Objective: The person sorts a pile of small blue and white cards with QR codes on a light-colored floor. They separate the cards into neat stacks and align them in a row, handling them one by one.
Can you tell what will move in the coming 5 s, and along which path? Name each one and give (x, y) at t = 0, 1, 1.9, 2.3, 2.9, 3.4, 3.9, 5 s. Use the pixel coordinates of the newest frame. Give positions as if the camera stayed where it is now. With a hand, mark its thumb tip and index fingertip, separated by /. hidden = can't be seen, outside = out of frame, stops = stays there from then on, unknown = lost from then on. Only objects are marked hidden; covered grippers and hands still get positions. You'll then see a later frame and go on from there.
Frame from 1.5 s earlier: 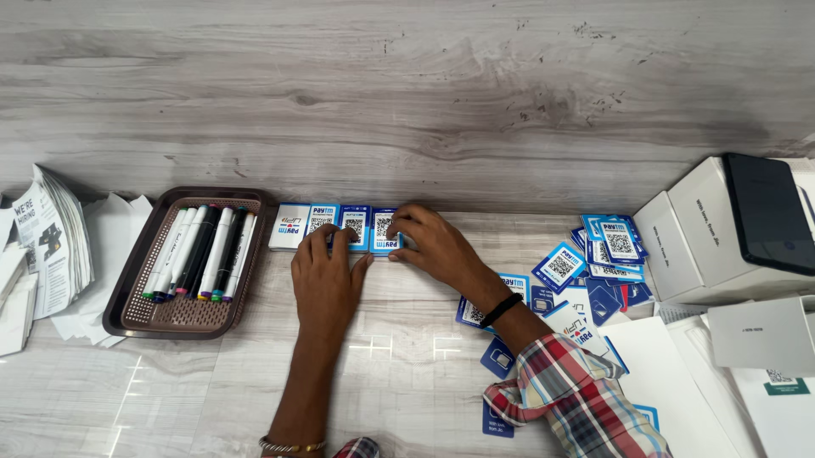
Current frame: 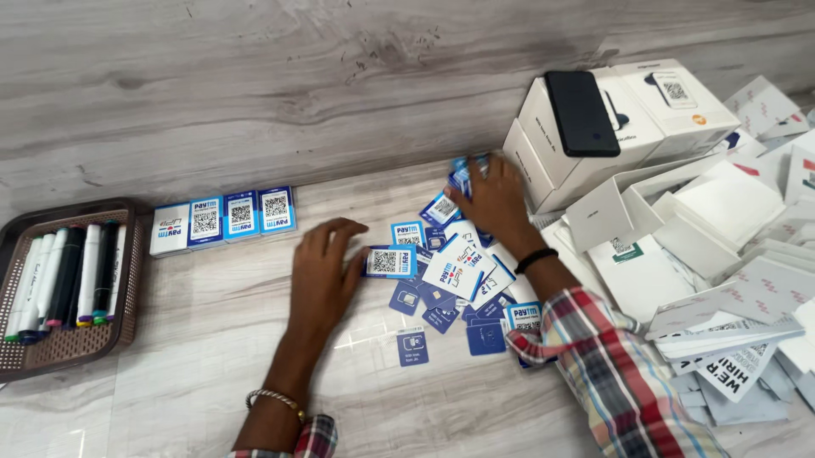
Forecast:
stack of blue and white QR cards: hidden (480, 251) (452, 278) (482, 264) (501, 253) (513, 248) (505, 243) (462, 278)
white Paytm UPI card: hidden hidden hidden (446, 285) (446, 285) (456, 254) (454, 247) (400, 204)
left hand: (369, 251)/(363, 231) (405, 291)/(400, 254) (417, 282)/(409, 239) (375, 285)/(361, 242) (416, 282)/(412, 247) (445, 291)/(442, 252) (432, 273)/(421, 236) (425, 272)/(425, 256)
right hand: (450, 193)/(473, 158) (478, 249)/(492, 229) (448, 280)/(450, 269) (469, 270)/(471, 253) (501, 255)/(498, 242) (501, 249)/(508, 235) (493, 248)/(503, 229) (460, 286)/(467, 270)

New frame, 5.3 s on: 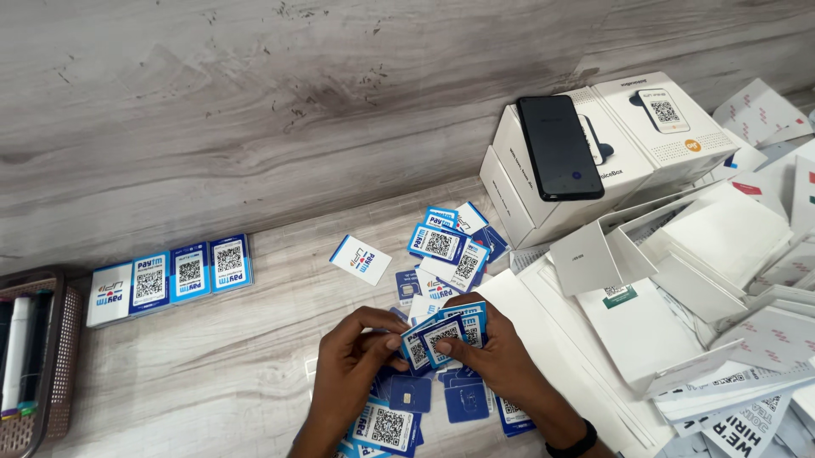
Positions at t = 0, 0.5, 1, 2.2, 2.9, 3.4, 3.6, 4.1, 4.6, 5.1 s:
stack of blue and white QR cards: (443, 337) (451, 317) (442, 322) (375, 352) (359, 335) (373, 341) (373, 340) (398, 340) (409, 356) (381, 351)
left hand: (397, 333)/(402, 325) (369, 281)/(331, 234) (395, 326)/(391, 296) (385, 342)/(361, 291) (354, 325)/(342, 291) (371, 329)/(366, 295) (374, 331)/(365, 295) (413, 349)/(401, 303) (399, 339)/(401, 299) (345, 336)/(373, 298)
right hand: (439, 341)/(444, 315) (447, 322)/(447, 313) (439, 324)/(440, 313) (401, 419)/(394, 352) (450, 324)/(453, 280) (438, 335)/(443, 295) (437, 340)/(436, 304) (471, 323)/(454, 317) (442, 330)/(439, 300) (457, 315)/(460, 284)

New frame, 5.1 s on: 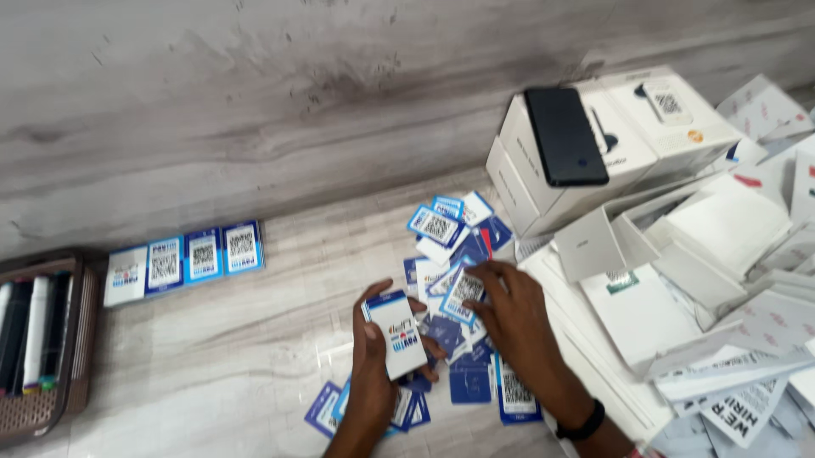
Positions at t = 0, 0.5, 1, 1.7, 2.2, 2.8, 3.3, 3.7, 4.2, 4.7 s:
stack of blue and white QR cards: (396, 335) (432, 345) (377, 317) (382, 319) (390, 334) (386, 334) (408, 337) (422, 350) (434, 373) (399, 376)
left hand: (363, 318)/(387, 285) (400, 327)/(426, 294) (359, 310)/(346, 272) (389, 319)/(369, 280) (373, 324)/(383, 290) (385, 315)/(384, 295) (412, 325)/(419, 297) (447, 358)/(442, 313) (402, 345)/(446, 330) (361, 327)/(406, 320)
right hand: (468, 304)/(472, 273) (453, 333)/(464, 314) (459, 302)/(453, 267) (498, 285)/(506, 276) (418, 390)/(412, 353) (461, 322)/(453, 299) (500, 307)/(499, 300) (472, 327)/(467, 319) (435, 369)/(445, 358) (410, 433)/(395, 372)

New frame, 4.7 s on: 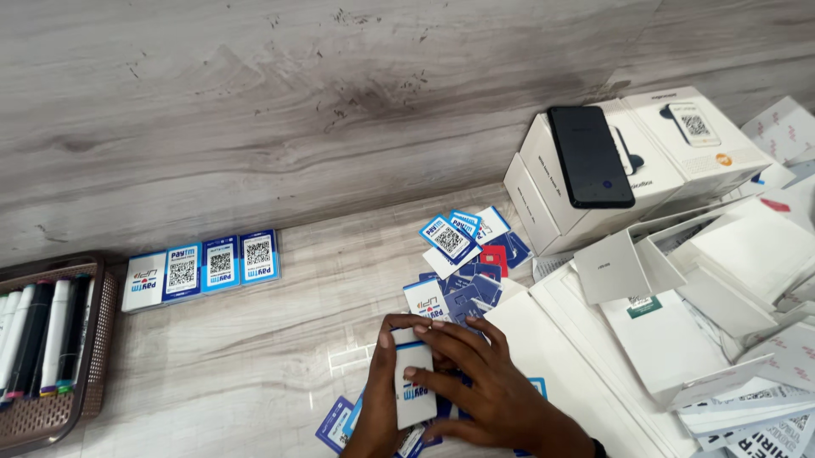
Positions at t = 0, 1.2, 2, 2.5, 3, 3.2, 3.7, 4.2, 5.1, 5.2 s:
stack of blue and white QR cards: (414, 379) (415, 354) (267, 248) (260, 250) stops
small stack of Paytm UPI cards: hidden hidden hidden hidden hidden (254, 242) (300, 244) stops
left hand: (378, 327)/(423, 322) (393, 322)/(424, 317) (215, 282)/(211, 259) (234, 289)/(211, 261) (239, 283)/(218, 261) (241, 284)/(222, 260) (239, 283)/(224, 260) (239, 284)/(226, 262) (185, 298)/(127, 271) (186, 298)/(129, 273)
right hand: (423, 437)/(410, 375) (416, 408)/(429, 358) (277, 283)/(280, 247) (265, 282)/(265, 254) (254, 281)/(252, 248) (256, 261)/(252, 238) (312, 268)/(302, 245) (297, 273)/(298, 240) (295, 272)/(293, 245) (294, 272)/(292, 243)

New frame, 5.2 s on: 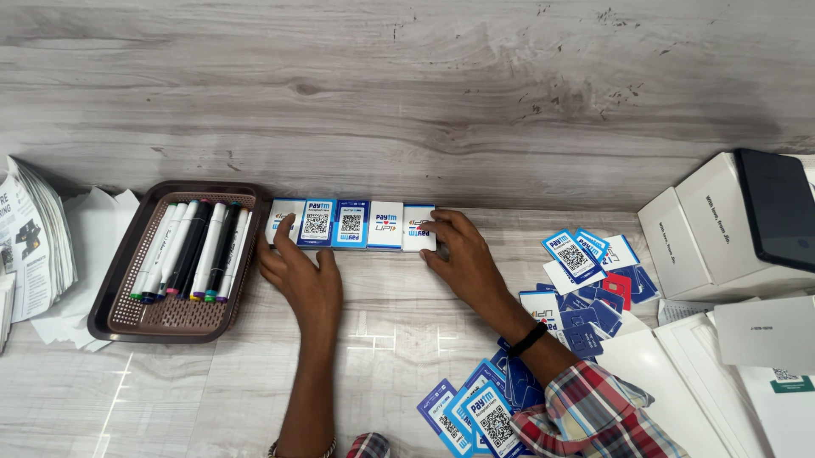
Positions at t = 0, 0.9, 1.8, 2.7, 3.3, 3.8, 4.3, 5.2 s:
stack of blue and white QR cards: hidden hidden (542, 314) (544, 330) (505, 319) (468, 310) (487, 309) (488, 368)
left hand: (324, 252)/(287, 218) (325, 250)/(315, 215) (524, 311)/(525, 300) (544, 338)/(538, 323) (504, 315)/(483, 266) (452, 287)/(445, 252) (502, 305)/(480, 269) (490, 409)/(476, 327)
right hand: (421, 253)/(423, 227) (499, 254)/(515, 219) (571, 327)/(575, 305) (558, 342)/(558, 302) (507, 409)/(519, 343) (510, 446)/(500, 395) (593, 353)/(599, 337) (534, 385)/(525, 347)

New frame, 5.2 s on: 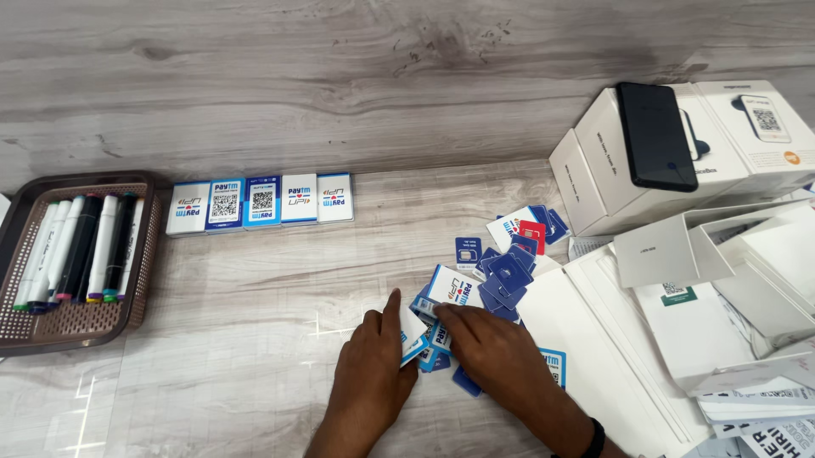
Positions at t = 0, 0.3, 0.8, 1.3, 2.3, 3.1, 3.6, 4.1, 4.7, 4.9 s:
stack of blue and white QR cards: (409, 333) (412, 336) (421, 341) (428, 309) (414, 341) (438, 366) (428, 360) (397, 276) (319, 199) (318, 198)
left hand: (414, 373)/(394, 295) (429, 364)/(404, 311) (438, 368)/(406, 296) (429, 324)/(419, 271) (448, 349)/(394, 264) (436, 348)/(454, 323) (441, 359)/(448, 316) (356, 253)/(338, 223) (291, 220)/(291, 208) (295, 229)/(287, 206)
right hand: (454, 342)/(441, 307) (457, 324)/(449, 299) (477, 305)/(483, 282) (460, 324)/(473, 276) (431, 397)/(436, 351) (438, 395)/(451, 372) (427, 391)/(441, 348) (403, 324)/(414, 275) (327, 233)/(326, 197) (320, 231)/(321, 196)

